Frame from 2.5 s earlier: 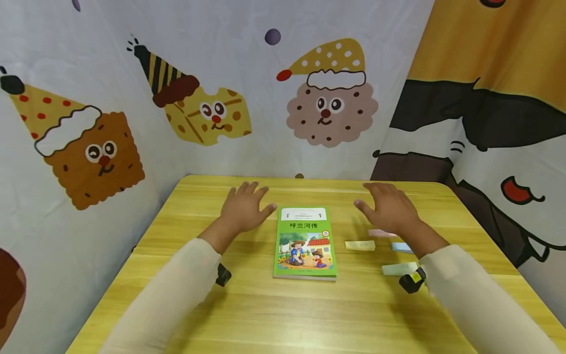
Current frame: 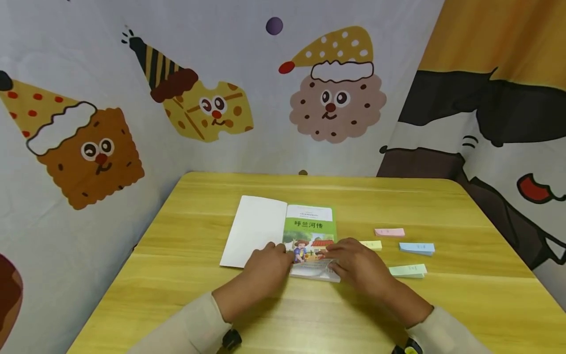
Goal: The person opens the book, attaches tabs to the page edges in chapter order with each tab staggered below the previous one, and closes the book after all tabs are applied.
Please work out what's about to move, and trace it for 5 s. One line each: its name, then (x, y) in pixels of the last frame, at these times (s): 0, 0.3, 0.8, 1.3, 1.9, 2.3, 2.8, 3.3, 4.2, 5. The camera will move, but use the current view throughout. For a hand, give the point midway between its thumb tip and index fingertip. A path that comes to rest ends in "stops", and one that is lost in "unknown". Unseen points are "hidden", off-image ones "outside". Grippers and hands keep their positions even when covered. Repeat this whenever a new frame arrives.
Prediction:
left hand: (292, 266) (291, 238) (284, 254) (293, 253) (277, 259) (281, 246) (265, 218) (303, 263) (291, 269) (290, 269)
right hand: (329, 262) (331, 261) (337, 267) (336, 255) (329, 258) (307, 260) (276, 278) (285, 291) (384, 230) (382, 231)

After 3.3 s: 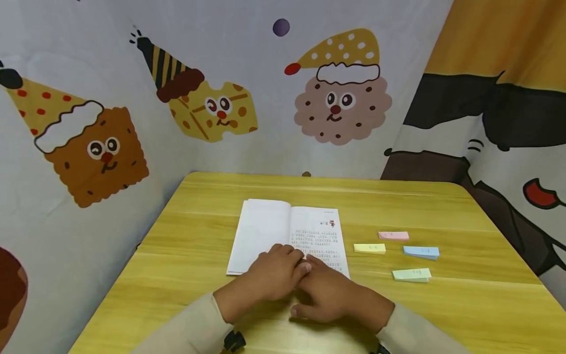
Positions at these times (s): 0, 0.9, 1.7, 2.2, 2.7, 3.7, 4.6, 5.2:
pink sticky tab: (394, 234) (384, 234) (382, 234) (381, 234) (382, 227) (339, 213) (335, 211) (335, 211)
left hand: (307, 264) (294, 271) stops
right hand: (288, 293) (388, 233) (386, 234) (386, 236) (386, 225) (345, 213) (339, 210) (339, 210)

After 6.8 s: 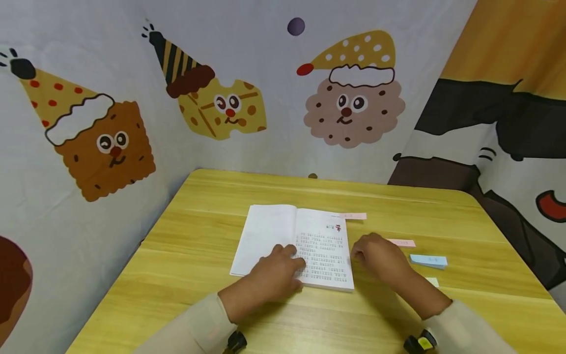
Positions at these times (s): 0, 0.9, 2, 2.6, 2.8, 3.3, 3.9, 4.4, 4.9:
pink sticky tab: (354, 215) (281, 180) (262, 204) stops
left hand: (304, 279) (295, 239) (294, 254) (301, 272) (295, 244) (303, 273) (293, 239) (301, 276) (290, 236)
right hand: (358, 257) (343, 283) (348, 270) (347, 265) (348, 264) (350, 270) stops

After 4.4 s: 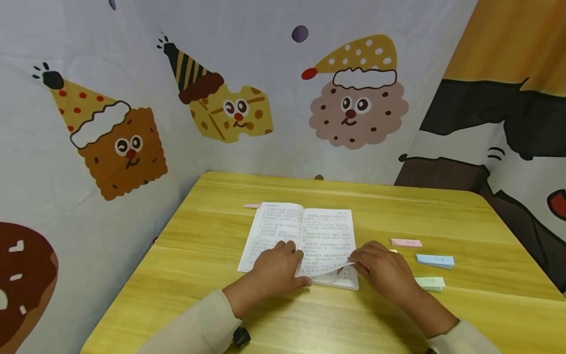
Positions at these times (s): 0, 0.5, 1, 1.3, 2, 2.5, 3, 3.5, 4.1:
left hand: (305, 273) (294, 234) (307, 271) (301, 240) (300, 266) (306, 257) (296, 258) (308, 260) (289, 231)
right hand: (354, 266) (354, 265) (350, 256) (342, 267) (347, 276) (344, 261) (355, 267) (321, 268) (342, 278)

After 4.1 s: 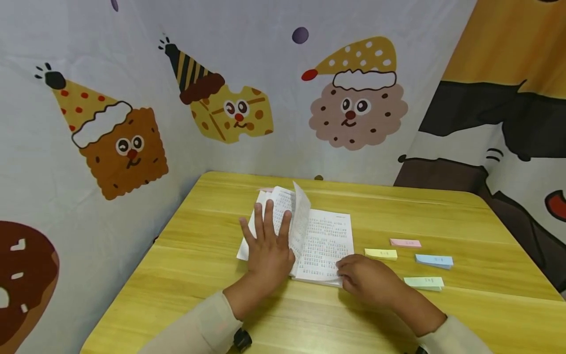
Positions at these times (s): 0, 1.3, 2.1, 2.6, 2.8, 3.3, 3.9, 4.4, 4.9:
left hand: (289, 230) (302, 262) (305, 241) (305, 269) (306, 263) (304, 253) (305, 241) (301, 263) (308, 264)
right hand: (342, 278) (337, 280) (340, 256) (343, 269) (338, 255) (339, 282) (337, 261) (342, 282) (340, 256)

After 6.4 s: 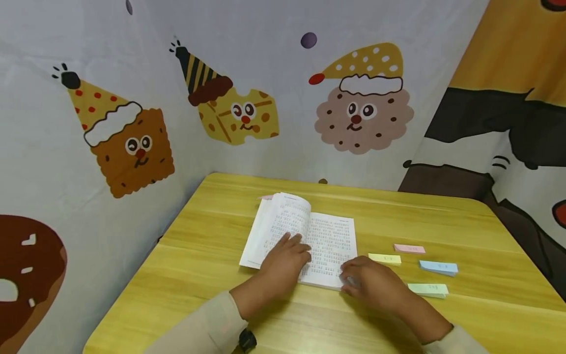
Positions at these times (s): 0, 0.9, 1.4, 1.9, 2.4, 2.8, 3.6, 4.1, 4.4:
yellow sticky tab: (385, 258) (385, 258) (385, 258) (385, 258) (377, 258) (373, 257) (376, 246) (369, 253) (369, 254)
left hand: (303, 258) (301, 242) (306, 272) stops
right hand: (345, 286) (345, 286) (346, 286) (389, 253) (381, 259) (381, 260) (386, 250) (378, 256) (373, 255)

